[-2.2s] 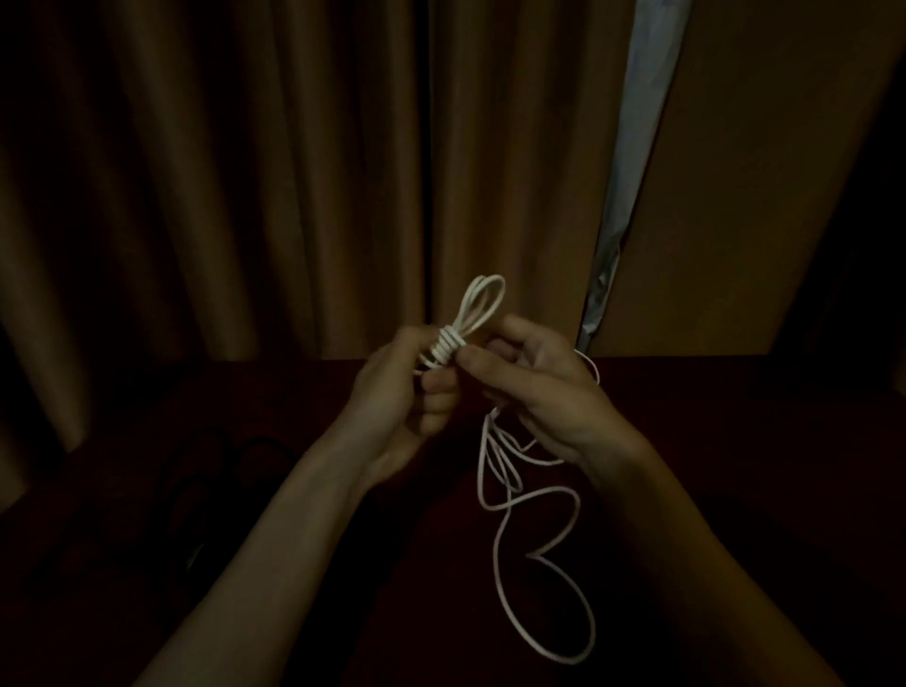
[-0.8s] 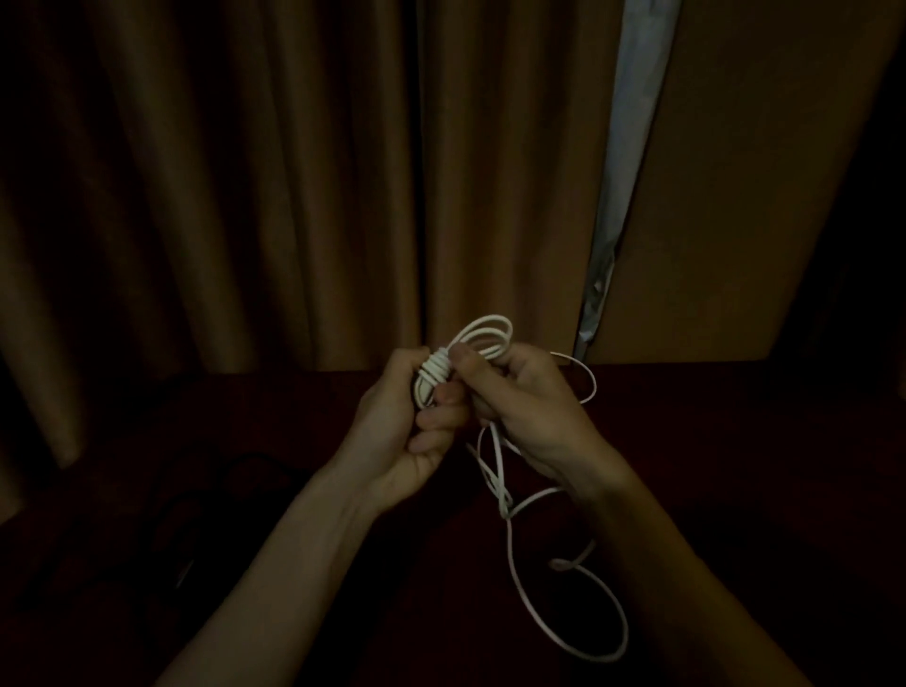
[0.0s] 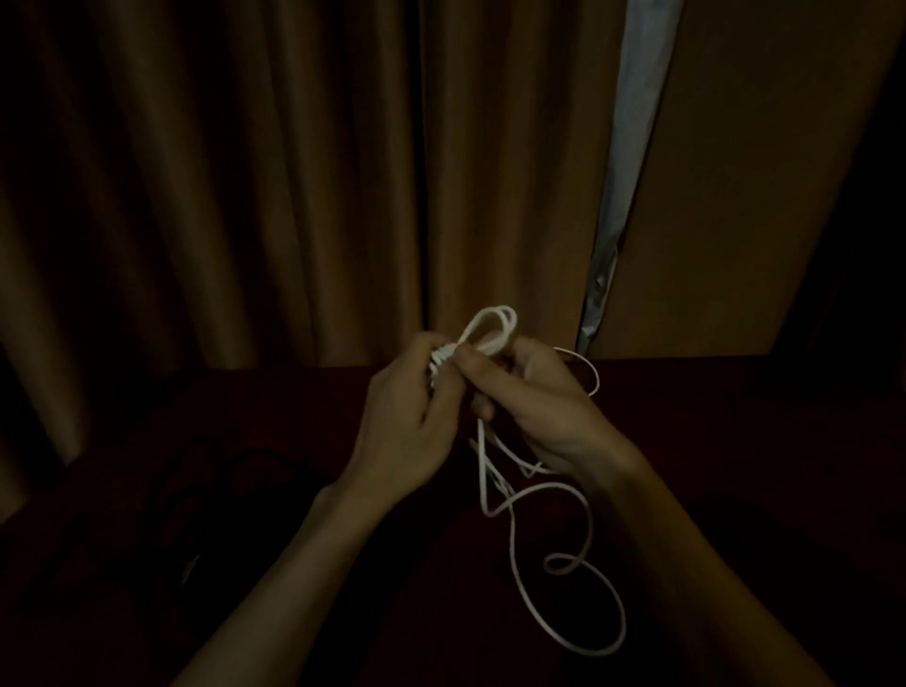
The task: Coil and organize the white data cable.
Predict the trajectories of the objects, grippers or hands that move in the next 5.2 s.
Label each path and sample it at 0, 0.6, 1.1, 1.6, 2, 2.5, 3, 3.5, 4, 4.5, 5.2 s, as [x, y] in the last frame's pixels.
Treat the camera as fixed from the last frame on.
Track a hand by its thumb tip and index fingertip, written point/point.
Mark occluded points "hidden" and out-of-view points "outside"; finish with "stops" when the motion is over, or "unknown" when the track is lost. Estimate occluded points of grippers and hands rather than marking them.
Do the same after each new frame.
white data cable: [444, 354] [397, 345] [445, 351] [445, 384] [451, 388] [459, 381] [447, 339] [448, 362] [447, 362] [447, 369] [454, 378]
left hand: [449, 353]/[462, 360] [389, 338]/[406, 345] [437, 349]/[451, 364] [457, 368]/[467, 402] [464, 364]/[473, 400] [479, 388]/[474, 337] [428, 336]/[445, 341] [450, 341]/[477, 357] [454, 365]/[451, 339] [464, 344]/[488, 351] [475, 379]/[472, 343]
right hand: [453, 351]/[458, 374] [498, 431]/[548, 448] [452, 368]/[440, 370] [451, 396]/[444, 400] [464, 388]/[446, 394] [467, 350]/[480, 408] [465, 346]/[459, 370] [471, 350]/[466, 369] [464, 340]/[474, 382] [466, 358]/[464, 366] [469, 347]/[482, 393]

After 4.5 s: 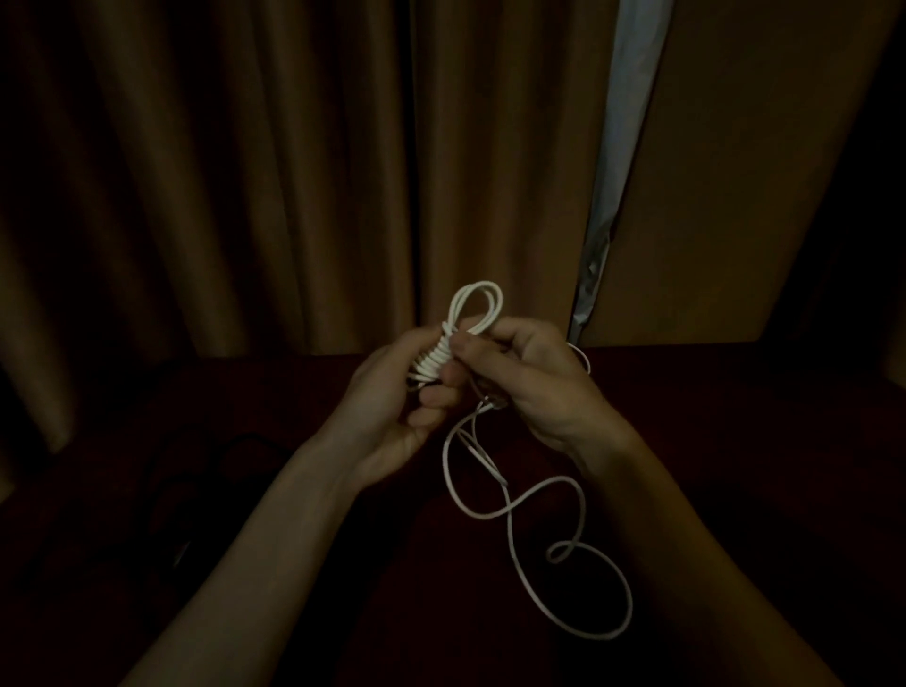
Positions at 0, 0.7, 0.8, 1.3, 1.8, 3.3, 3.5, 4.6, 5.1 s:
white data cable: [437, 354] [444, 363] [450, 358] [435, 362] [441, 348] [408, 364] [413, 343] [459, 363] [424, 343]
left hand: [454, 329]/[479, 336] [466, 364]/[463, 328] [470, 361]/[470, 347] [434, 344]/[442, 360] [433, 343]/[438, 357] [431, 360]/[432, 355] [423, 342]/[426, 344] [474, 373]/[472, 337] [425, 323]/[451, 338]
right hand: [456, 343]/[454, 351] [459, 332]/[472, 378] [462, 326]/[480, 382] [480, 409]/[477, 412] [525, 341]/[528, 354] [546, 328]/[539, 323] [453, 346]/[464, 345] [463, 329]/[475, 360] [464, 342]/[445, 347]

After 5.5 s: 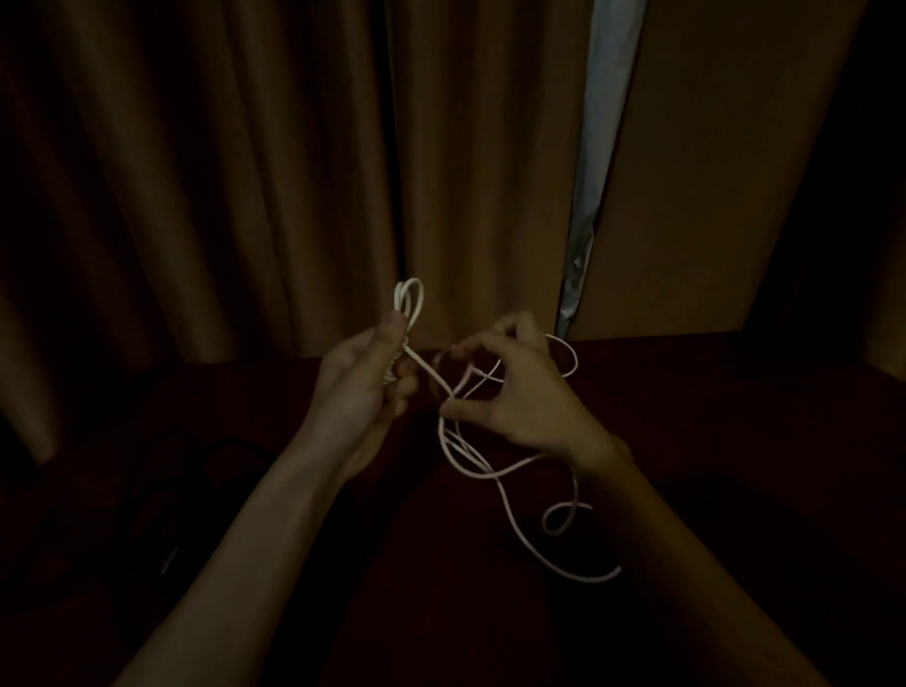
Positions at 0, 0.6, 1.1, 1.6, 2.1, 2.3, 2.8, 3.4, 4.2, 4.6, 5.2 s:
white data cable: [405, 344] [397, 351] [411, 358] [359, 344] [356, 348] [338, 353] [406, 355] [428, 406] [447, 352] [432, 343] [448, 392]
left hand: [400, 310]/[410, 342] [389, 311]/[418, 344] [406, 321]/[431, 352] [349, 306]/[374, 334] [349, 321]/[360, 365] [356, 333]/[355, 370] [427, 342]/[416, 359] [451, 354]/[457, 418] [458, 354]/[445, 348] [432, 352]/[438, 332] [458, 374]/[483, 385]
right hand: [444, 409]/[456, 359] [424, 433]/[424, 433] [431, 408]/[416, 387] [513, 374]/[511, 366] [606, 377]/[610, 374] [604, 381]/[599, 374] [433, 395]/[426, 383] [463, 400]/[438, 377] [458, 374]/[446, 361] [453, 347]/[444, 364] [473, 400]/[454, 365]

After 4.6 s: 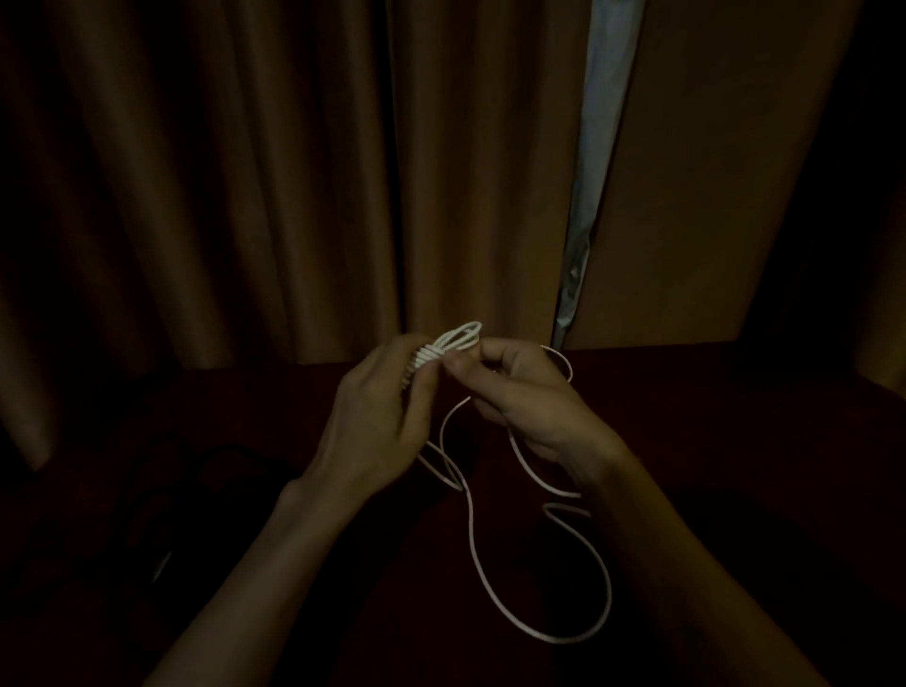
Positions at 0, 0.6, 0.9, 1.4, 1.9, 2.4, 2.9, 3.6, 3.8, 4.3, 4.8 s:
white data cable: [430, 353] [445, 401] [447, 378] [433, 373] [458, 403] [446, 369] [421, 366] [447, 402] [463, 392] [439, 384] [417, 360]
left hand: [430, 361]/[436, 341] [455, 383]/[480, 394] [452, 384]/[452, 361] [447, 371]/[448, 345] [462, 381]/[473, 409] [468, 393]/[449, 339] [438, 363]/[442, 354] [463, 374]/[477, 412] [459, 373]/[470, 425] [454, 381]/[457, 348] [434, 357]/[444, 359]
right hand: [450, 357]/[442, 373] [470, 409]/[452, 375] [462, 393]/[452, 368] [457, 367]/[451, 371] [462, 415]/[437, 359] [456, 370]/[462, 369] [452, 357]/[450, 387] [458, 415]/[447, 382] [455, 405]/[456, 390] [449, 364]/[464, 391] [450, 379]/[431, 350]

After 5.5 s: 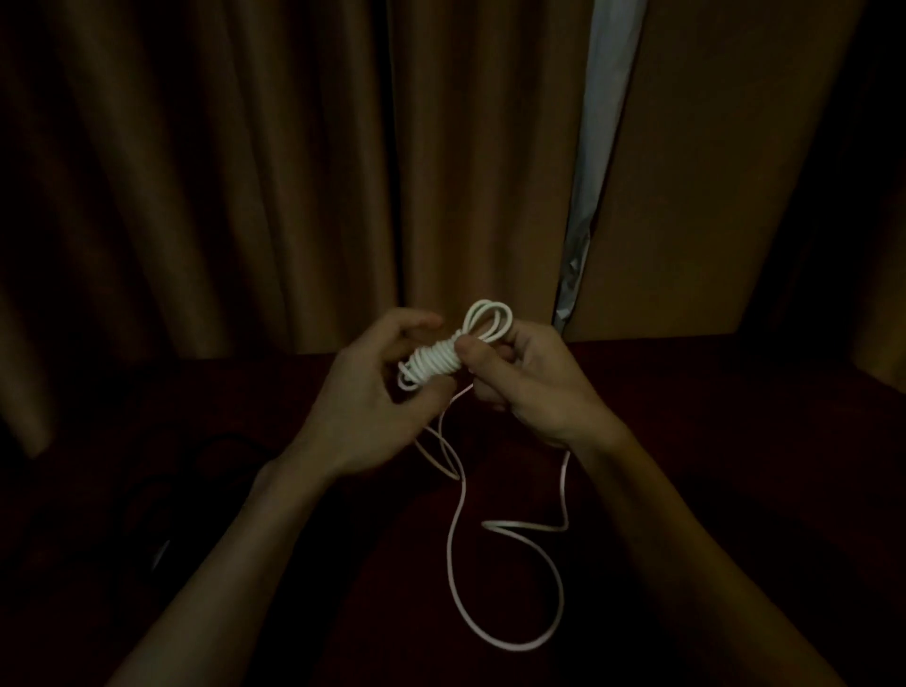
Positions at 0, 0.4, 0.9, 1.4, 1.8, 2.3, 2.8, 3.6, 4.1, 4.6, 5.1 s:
white data cable: [439, 358] [429, 364] [424, 348] [435, 395] [443, 438] [417, 382] [418, 370] [459, 449] [420, 390] [419, 380] [356, 364]
left hand: [452, 373]/[444, 325] [441, 360]/[448, 332] [437, 344]/[451, 345] [477, 396]/[473, 416] [465, 454]/[450, 442] [442, 381]/[442, 371] [441, 365]/[442, 369] [478, 468]/[474, 454] [435, 385]/[439, 372] [439, 376]/[437, 358] [373, 353]/[374, 342]
right hand: [456, 338]/[455, 360] [446, 335]/[454, 377] [452, 363]/[437, 401] [478, 431]/[477, 445] [482, 407]/[481, 421] [456, 373]/[444, 391] [462, 385]/[459, 413] [492, 433]/[484, 434] [460, 369]/[437, 346] [504, 338]/[477, 324] [569, 318]/[570, 356]

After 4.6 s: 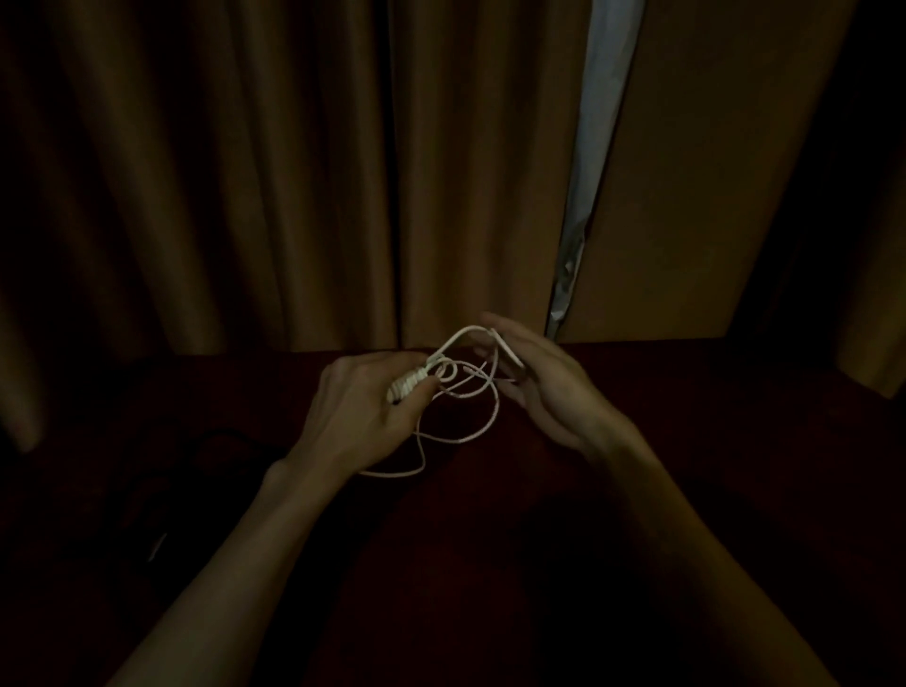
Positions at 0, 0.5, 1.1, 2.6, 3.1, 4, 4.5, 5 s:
white data cable: [416, 378] [354, 361] [395, 355] [405, 378] [419, 370] [392, 352] [418, 388] [443, 447]
left hand: [437, 374]/[435, 356] [372, 351]/[372, 340] [408, 347]/[409, 323] [425, 375]/[434, 354] [445, 369]/[447, 352] [425, 349]/[421, 327] [450, 401]/[457, 378] [470, 468]/[473, 449]
right hand: [500, 338]/[474, 323] [564, 319]/[564, 356] [522, 298]/[511, 316] [452, 382]/[431, 392] [446, 398]/[445, 420] [434, 411]/[422, 427] [461, 435]/[447, 431] [470, 446]/[471, 448]

